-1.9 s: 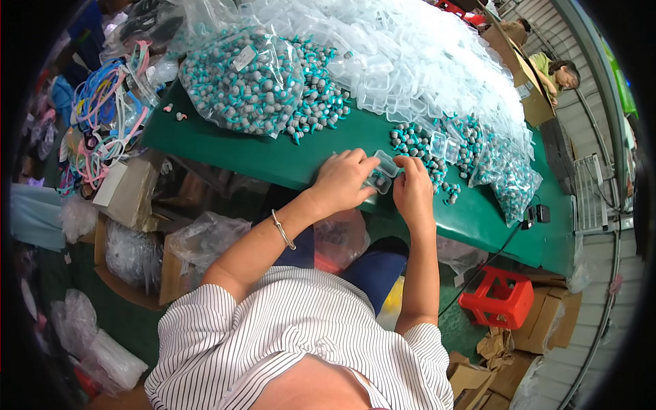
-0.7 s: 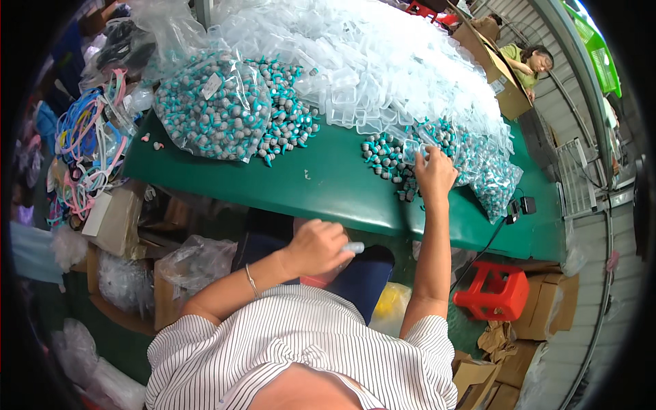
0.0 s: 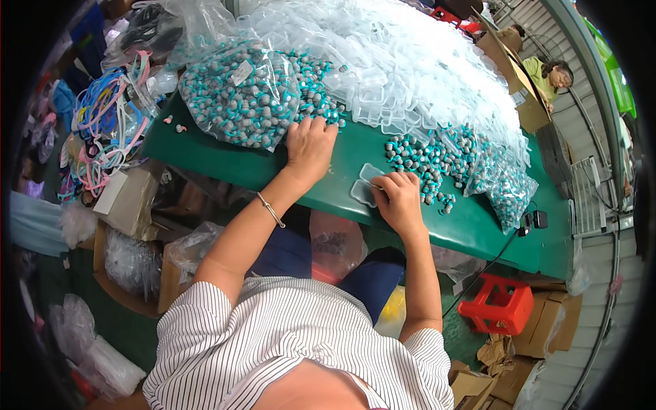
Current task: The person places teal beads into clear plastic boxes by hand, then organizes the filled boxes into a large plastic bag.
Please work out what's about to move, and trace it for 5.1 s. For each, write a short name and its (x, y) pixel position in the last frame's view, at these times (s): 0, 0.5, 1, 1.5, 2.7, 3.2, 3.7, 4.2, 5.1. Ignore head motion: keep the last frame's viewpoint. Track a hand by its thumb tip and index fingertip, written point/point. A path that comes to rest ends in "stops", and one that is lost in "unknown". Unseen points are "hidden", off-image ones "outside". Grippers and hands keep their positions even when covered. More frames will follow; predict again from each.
clear plastic box: (368, 186) (370, 186) (374, 183) (372, 184) (354, 185) hidden hidden hidden hidden
clear plastic box: hidden hidden hidden hidden hidden (390, 126) (374, 150) (363, 185) (365, 185)
left hand: (328, 140)/(331, 131) (352, 166)/(352, 161) (361, 182)/(361, 178) (361, 192)/(362, 179) (352, 192)/(349, 184) (351, 208)/(348, 195) (332, 134)/(335, 130) (338, 148)/(337, 142) (357, 200)/(356, 180)
right hand: (378, 187)/(380, 182) (394, 156)/(397, 152) (373, 195)/(379, 193) (386, 183)/(390, 173) (363, 181)/(363, 173) (388, 139)/(388, 128) (383, 170)/(388, 165) (399, 175)/(403, 167) (378, 185)/(381, 176)

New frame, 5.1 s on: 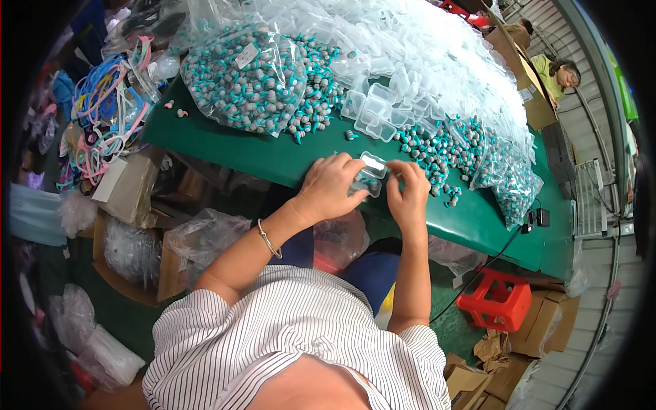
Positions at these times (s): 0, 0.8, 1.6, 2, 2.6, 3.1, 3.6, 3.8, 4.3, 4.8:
clear plastic box: hidden hidden hidden (370, 174) (370, 177) (370, 177) (370, 176) (372, 178) (373, 186) (371, 229)
teal and gray beads: hidden hidden hidden (357, 137) (356, 148) (364, 159) (363, 182) (369, 186) hidden hidden
left hand: (362, 189)/(361, 168) (359, 192)/(348, 184) (367, 216)/(365, 206) (351, 140)/(350, 131) (350, 150)/(350, 145) (359, 163)/(361, 154) (362, 189)/(365, 170) (358, 194)/(365, 169) (364, 192)/(362, 179) (367, 235)/(355, 225)
right hand: (384, 175)/(387, 166) (363, 192)/(367, 181) (412, 157)/(412, 154) (383, 189)/(386, 182) (396, 138)/(401, 130) (398, 144)/(396, 141) (385, 179)/(381, 169) (389, 171)/(391, 161) (372, 195)/(376, 179) (373, 123)/(384, 109)

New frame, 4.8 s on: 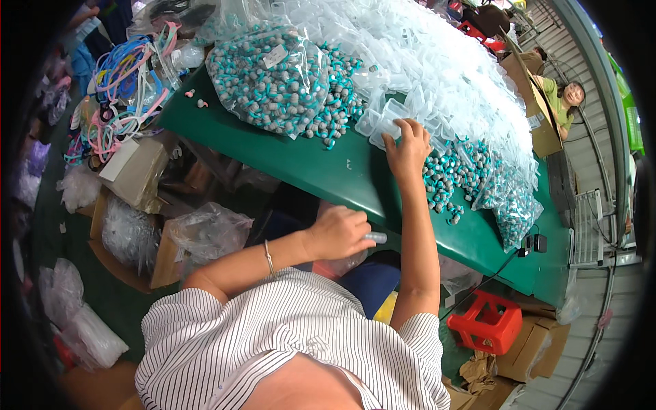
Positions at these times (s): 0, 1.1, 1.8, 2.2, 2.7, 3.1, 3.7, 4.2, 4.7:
clear plastic box: (387, 131) (373, 182) (373, 180) (375, 185) (376, 193) (372, 223) hidden hidden hidden
clear plastic box: hidden (384, 134) (384, 134) (384, 134) (384, 134) (384, 134) (381, 173) (375, 182) (375, 182)
teal and gray beads: hidden (339, 151) (371, 188) (372, 193) hidden hidden hidden hidden hidden
left hand: (370, 243)/(359, 232) (334, 151)/(338, 145) (368, 194)/(367, 183) (366, 203)/(371, 173) (368, 198)/(366, 187) (365, 228)/(354, 221) (338, 138)/(341, 132) (347, 148)/(354, 145) (360, 155)/(359, 151)
right hand: (386, 136)/(398, 123) (417, 145)/(420, 142) (379, 194)/(385, 190) (385, 179)/(392, 166) (375, 200)/(380, 187) (381, 154)/(385, 148) (388, 186)/(391, 183) (413, 160)/(419, 155) (405, 172)/(407, 164)

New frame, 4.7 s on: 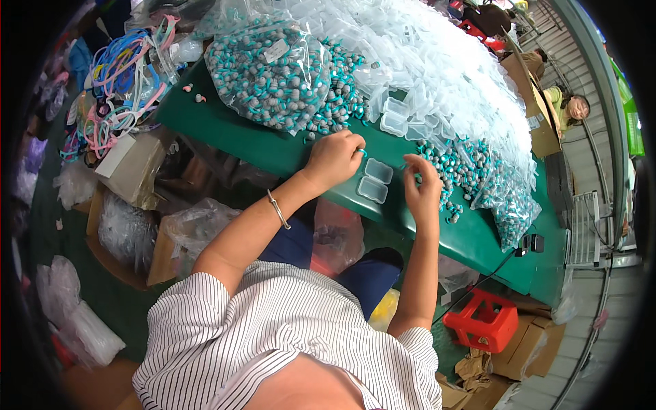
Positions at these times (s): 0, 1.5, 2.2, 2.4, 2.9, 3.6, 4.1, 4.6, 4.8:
clear plastic box: hidden (394, 118) (382, 125) (378, 158) (370, 181) (372, 176) (371, 189) (370, 191) (364, 190)
teal and gray beads: hidden hidden hidden hidden (331, 159) (367, 184) (367, 191) hidden hidden
left hand: (361, 153)/(359, 149) (372, 194)/(365, 188) (333, 170)/(335, 163) (311, 139)/(314, 134) (325, 158)/(324, 152) (361, 186)/(364, 177) (363, 200)/(369, 175) (365, 191)/(357, 186) (362, 190)/(353, 187)
right hand: (405, 171)/(407, 163) (378, 196)/(378, 185) (383, 136)/(385, 134) (379, 175)/(383, 170) (416, 169)/(418, 163) (374, 194)/(380, 185) (380, 191)/(387, 178) (369, 193)/(370, 184) (371, 184)/(371, 177)

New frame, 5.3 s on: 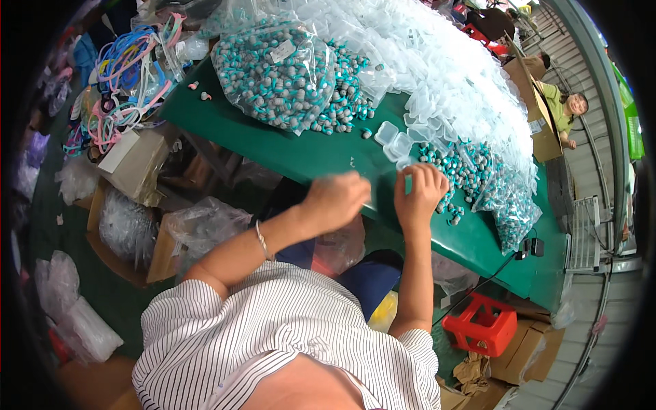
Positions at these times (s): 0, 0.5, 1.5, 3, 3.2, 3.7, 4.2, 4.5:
clear plastic box: (404, 162) (378, 186) (378, 184) (384, 201) (378, 200) hidden hidden hidden
clear plastic box: (394, 139) (394, 139) (394, 139) (394, 139) (394, 139) (393, 140) (374, 184) (375, 186)
left hand: (367, 202)/(363, 192) (363, 138)/(367, 131) (374, 194)/(380, 189) (372, 207)/(378, 189) (371, 204)/(366, 196) (363, 233)/(354, 226) (349, 129)/(349, 127) (351, 131)/(352, 131)
right hand: (399, 173)/(405, 170) (419, 154)/(423, 153) (384, 196)/(389, 194) (380, 210)/(388, 193) (375, 208)/(379, 194) (402, 159)/(403, 152) (376, 193)/(383, 189) (423, 158)/(426, 153)

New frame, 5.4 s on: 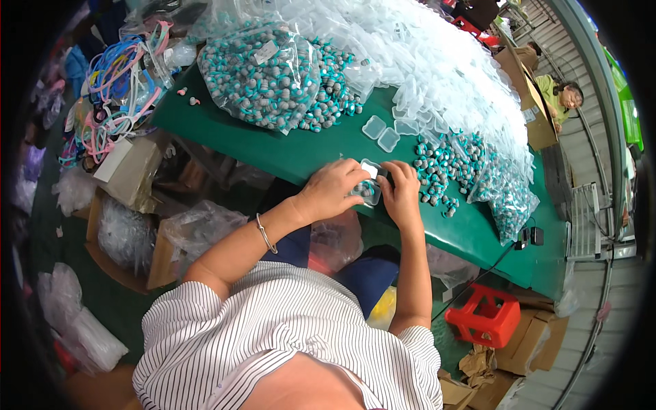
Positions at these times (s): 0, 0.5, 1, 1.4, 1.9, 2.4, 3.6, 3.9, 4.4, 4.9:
clear plastic box: (370, 182) (374, 194) (366, 232) hidden hidden hidden hidden hidden hidden hidden
clear plastic box: (381, 133) (381, 133) (381, 134) (375, 161) (369, 168) (369, 168) (365, 163) (366, 167) (372, 180) (370, 233)
teal and gray beads: hidden hidden hidden hidden hidden (348, 148) (368, 172) (367, 176) hidden hidden
left hand: (360, 200)/(368, 177) (366, 199)/(364, 186) (365, 228)/(356, 220) (329, 127)/(330, 121) (340, 150)/(343, 146) (344, 151)/(345, 142) (362, 184)/(363, 164) (359, 189)/(363, 164) (364, 185)/(361, 174) (367, 231)/(362, 221)
right hand: (383, 177)/(388, 166) (369, 203)/(375, 188) (385, 156)/(387, 148) (364, 177)/(371, 172) (423, 143)/(432, 142) (425, 138)/(429, 139) (386, 175)/(387, 168) (379, 160)/(377, 147) (373, 189)/(375, 173) (396, 148)/(397, 135)

